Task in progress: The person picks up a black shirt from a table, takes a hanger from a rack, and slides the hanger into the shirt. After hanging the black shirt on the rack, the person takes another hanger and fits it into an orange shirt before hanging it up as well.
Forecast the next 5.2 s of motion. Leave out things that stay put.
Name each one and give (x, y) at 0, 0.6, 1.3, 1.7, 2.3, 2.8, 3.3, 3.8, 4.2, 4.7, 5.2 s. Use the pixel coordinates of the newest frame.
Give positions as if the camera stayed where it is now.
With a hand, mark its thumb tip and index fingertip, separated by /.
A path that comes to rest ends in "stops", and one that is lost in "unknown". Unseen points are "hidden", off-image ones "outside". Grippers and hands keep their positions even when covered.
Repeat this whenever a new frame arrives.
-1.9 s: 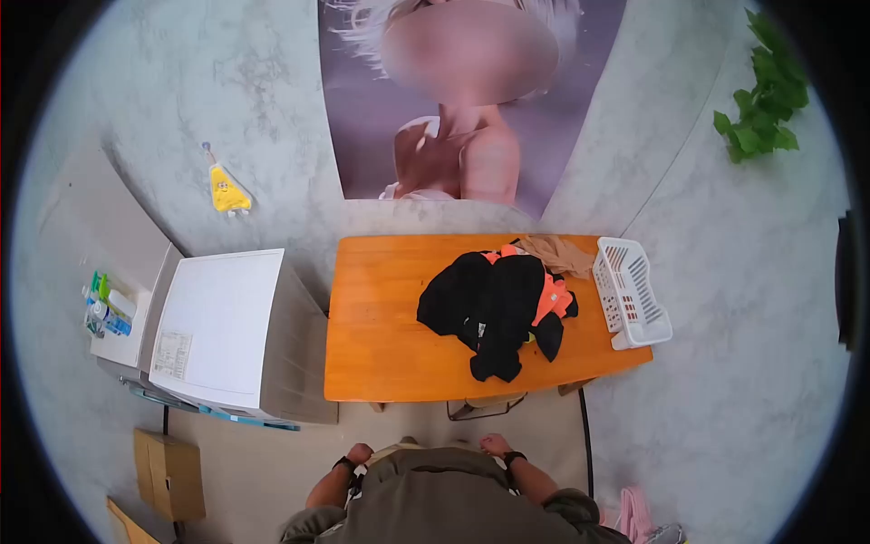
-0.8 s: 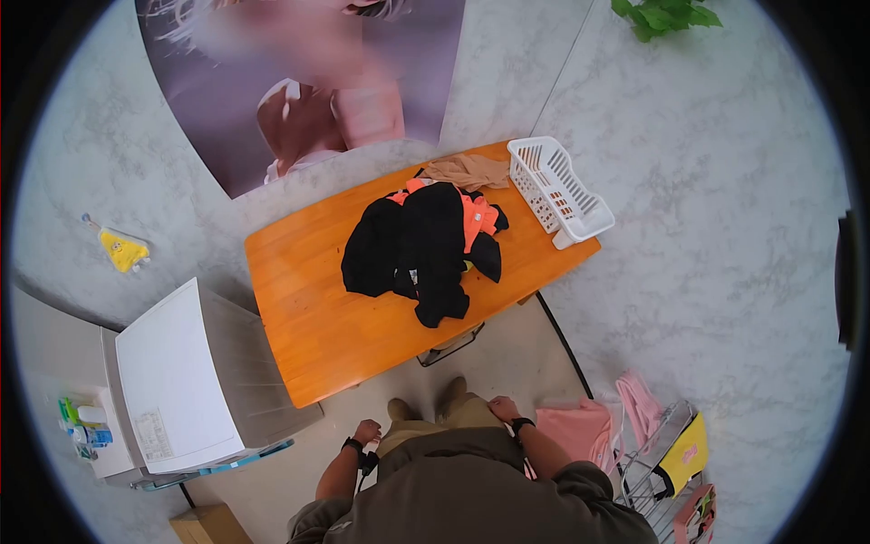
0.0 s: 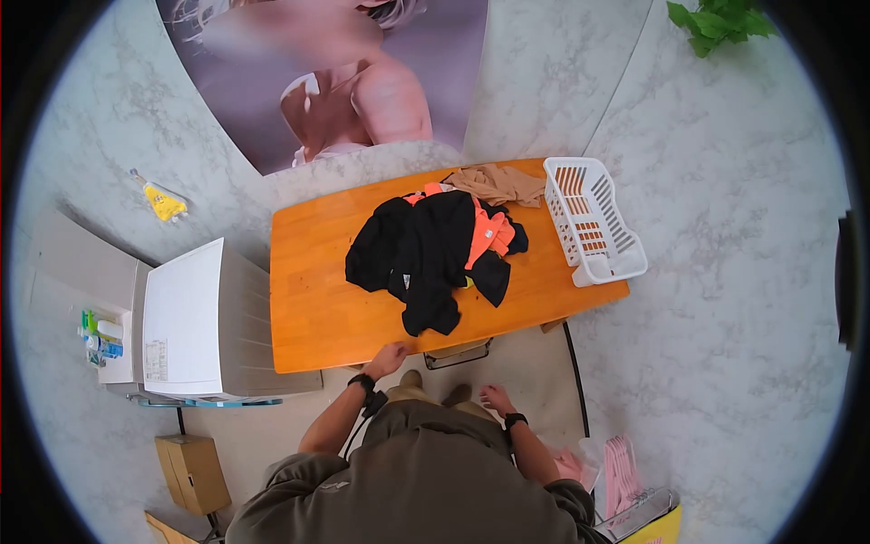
left hand: (404, 351)/(407, 350) (408, 337)/(415, 323) (396, 320)/(400, 315) (391, 321)/(398, 319) (394, 335)/(399, 335) (398, 342)/(402, 342) (411, 340)/(405, 346) (418, 356)/(409, 353) (397, 305)/(393, 296) (426, 326)/(417, 316) (419, 329)/(409, 318)
right hand: (480, 387)/(479, 389) (494, 408)/(492, 408) (490, 382)/(489, 385) (485, 393)/(486, 394) (488, 393)/(488, 393) (489, 376)/(488, 378) (466, 330)/(465, 330) (443, 292)/(447, 296) (441, 283)/(449, 284) (442, 287)/(444, 290) (438, 294)/(444, 291)

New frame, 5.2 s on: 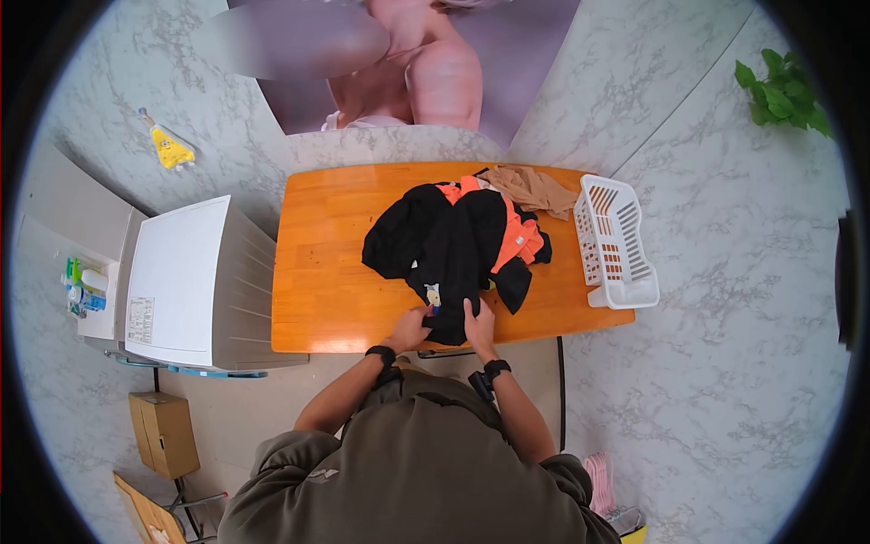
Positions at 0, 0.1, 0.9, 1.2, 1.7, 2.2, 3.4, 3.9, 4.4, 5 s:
left hand: (439, 329)/(429, 316) (431, 332)/(424, 323) (399, 336)/(395, 334) (399, 336)/(396, 334) (414, 293)/(416, 298) (426, 305)/(426, 312) (431, 300)/(429, 303) (429, 303)/(429, 303) stops
right hand: (469, 298)/(472, 295) (468, 308)/(472, 310) (469, 339)/(473, 338) (468, 337)/(472, 334) (481, 307)/(479, 308) (475, 312)/(472, 314) stops

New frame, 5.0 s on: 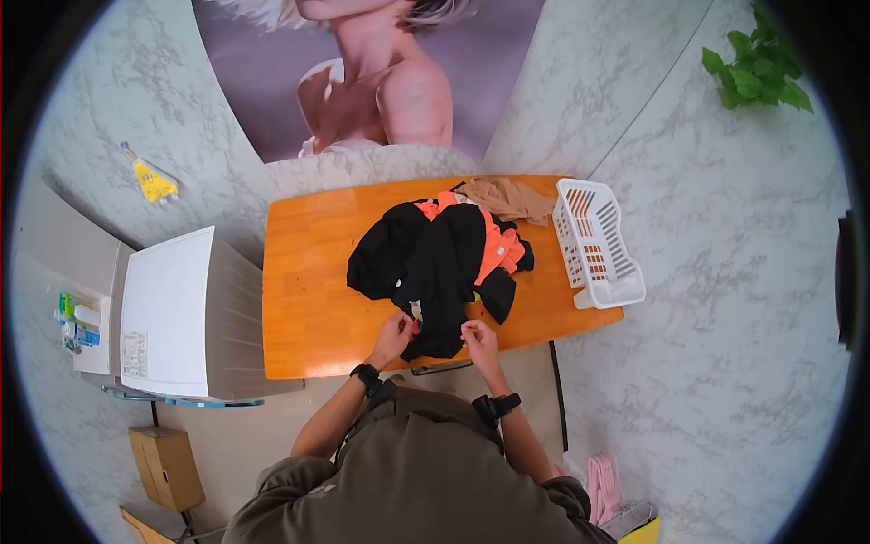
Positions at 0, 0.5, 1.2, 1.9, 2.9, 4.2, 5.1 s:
black shirt: (442, 279) (442, 278) (444, 278) (443, 279) (429, 322) (511, 445) (562, 492)
left hand: (411, 323)/(410, 323) (421, 338)/(421, 335) (422, 358)/(421, 353) (416, 324)/(423, 314) (350, 317)/(356, 307) (506, 427)/(512, 426) (565, 460)/(573, 460)
right hand: (463, 328)/(462, 328) (466, 329)/(464, 329) (466, 331)/(464, 330) (450, 328)/(455, 303) (437, 342)/(432, 331) (548, 502)/(546, 490) (592, 516)/(590, 507)

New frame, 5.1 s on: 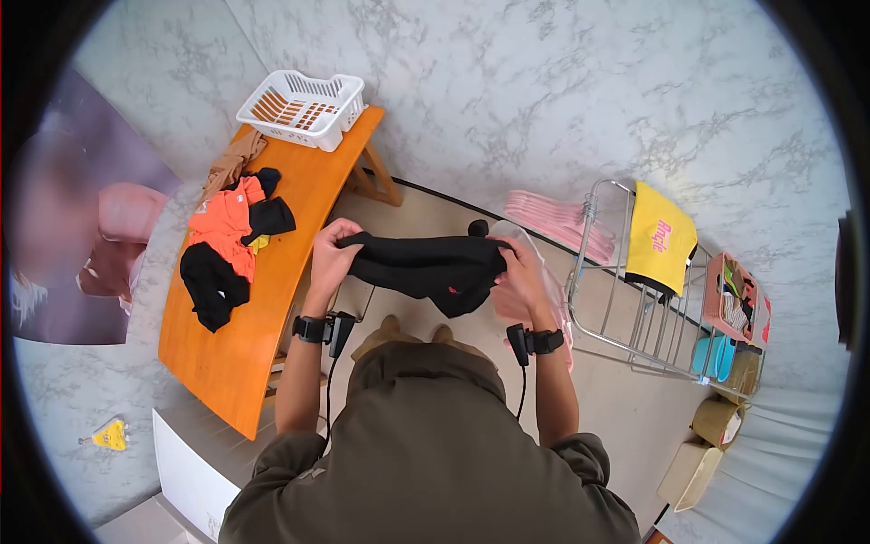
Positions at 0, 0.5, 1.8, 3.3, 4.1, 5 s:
black shirt: (424, 267) (403, 261) (410, 218) (401, 184) (365, 176) (339, 175)
pink hanger: hidden hidden hidden (478, 155) (431, 150) (438, 150)
left hand: (358, 245)/(359, 237) (344, 232)/(342, 225) (384, 206)/(384, 198) (380, 171)/(381, 163) (357, 166)/(357, 153) (388, 162)/(388, 150)
right hand: (501, 249)/(488, 244) (474, 256)/(482, 254) (559, 231)/(567, 233) (497, 157)/(491, 155) (436, 144)/(432, 147) (422, 148)/(417, 149)

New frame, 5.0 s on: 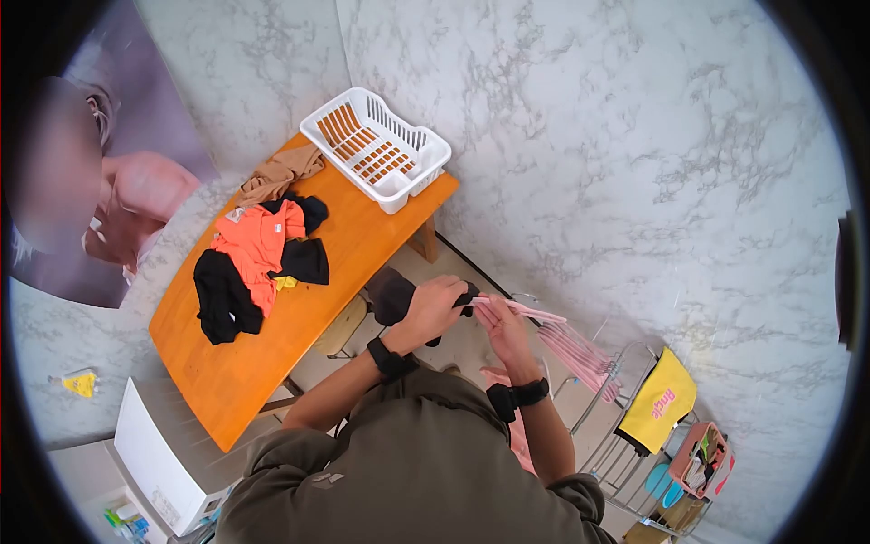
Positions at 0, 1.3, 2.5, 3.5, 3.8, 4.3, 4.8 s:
black shirt: (401, 299) (436, 326) (494, 317) (491, 312) (478, 317) (458, 335) (457, 338)
pink hanger: (510, 307) (504, 314) (498, 291) (483, 290) (471, 296) (468, 314) (456, 315)
left hand: (457, 305)/(462, 292) (446, 310)/(441, 299) (457, 303)/(454, 302) (443, 294)/(435, 299) (458, 300)/(449, 298) (464, 317)/(454, 314) (468, 327)/(463, 319)
right hand: (495, 298)/(489, 296) (453, 295)/(450, 286) (561, 275)/(547, 264) (571, 276)/(567, 259) (543, 293)/(536, 277) (495, 312)/(489, 301) (495, 321)/(498, 301)

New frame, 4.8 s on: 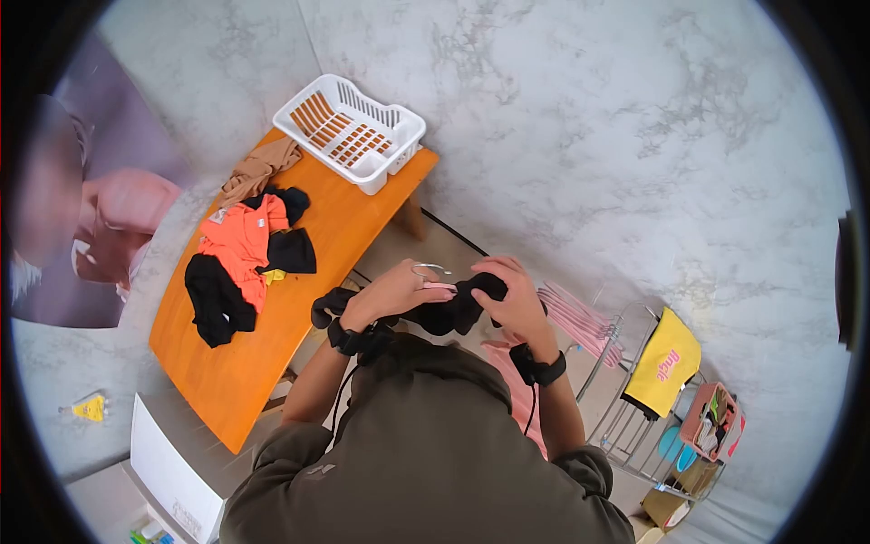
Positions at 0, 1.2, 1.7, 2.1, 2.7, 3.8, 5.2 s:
black shirt: (442, 310) (412, 267) (441, 287) (438, 281) (438, 269) (510, 318) (538, 372)
pink hanger: (438, 287) (473, 251) (432, 262) (408, 248) (409, 239) (521, 322) hidden
pink garment on a hanger: (514, 384) (514, 384) (514, 384) (514, 384) (514, 384) (553, 402) (533, 395)
left hand: (451, 298)/(447, 290) (303, 249)/(304, 248) (371, 270)/(370, 252) (342, 262)/(337, 254) (341, 249)/(337, 242) (492, 309)/(493, 304) (441, 334)/(439, 326)
right hand: (479, 290)/(480, 269) (524, 270)/(530, 261) (494, 273)/(499, 261) (534, 277)/(534, 265) (553, 273)/(554, 269) (529, 388)/(532, 378) (579, 325)/(576, 327)

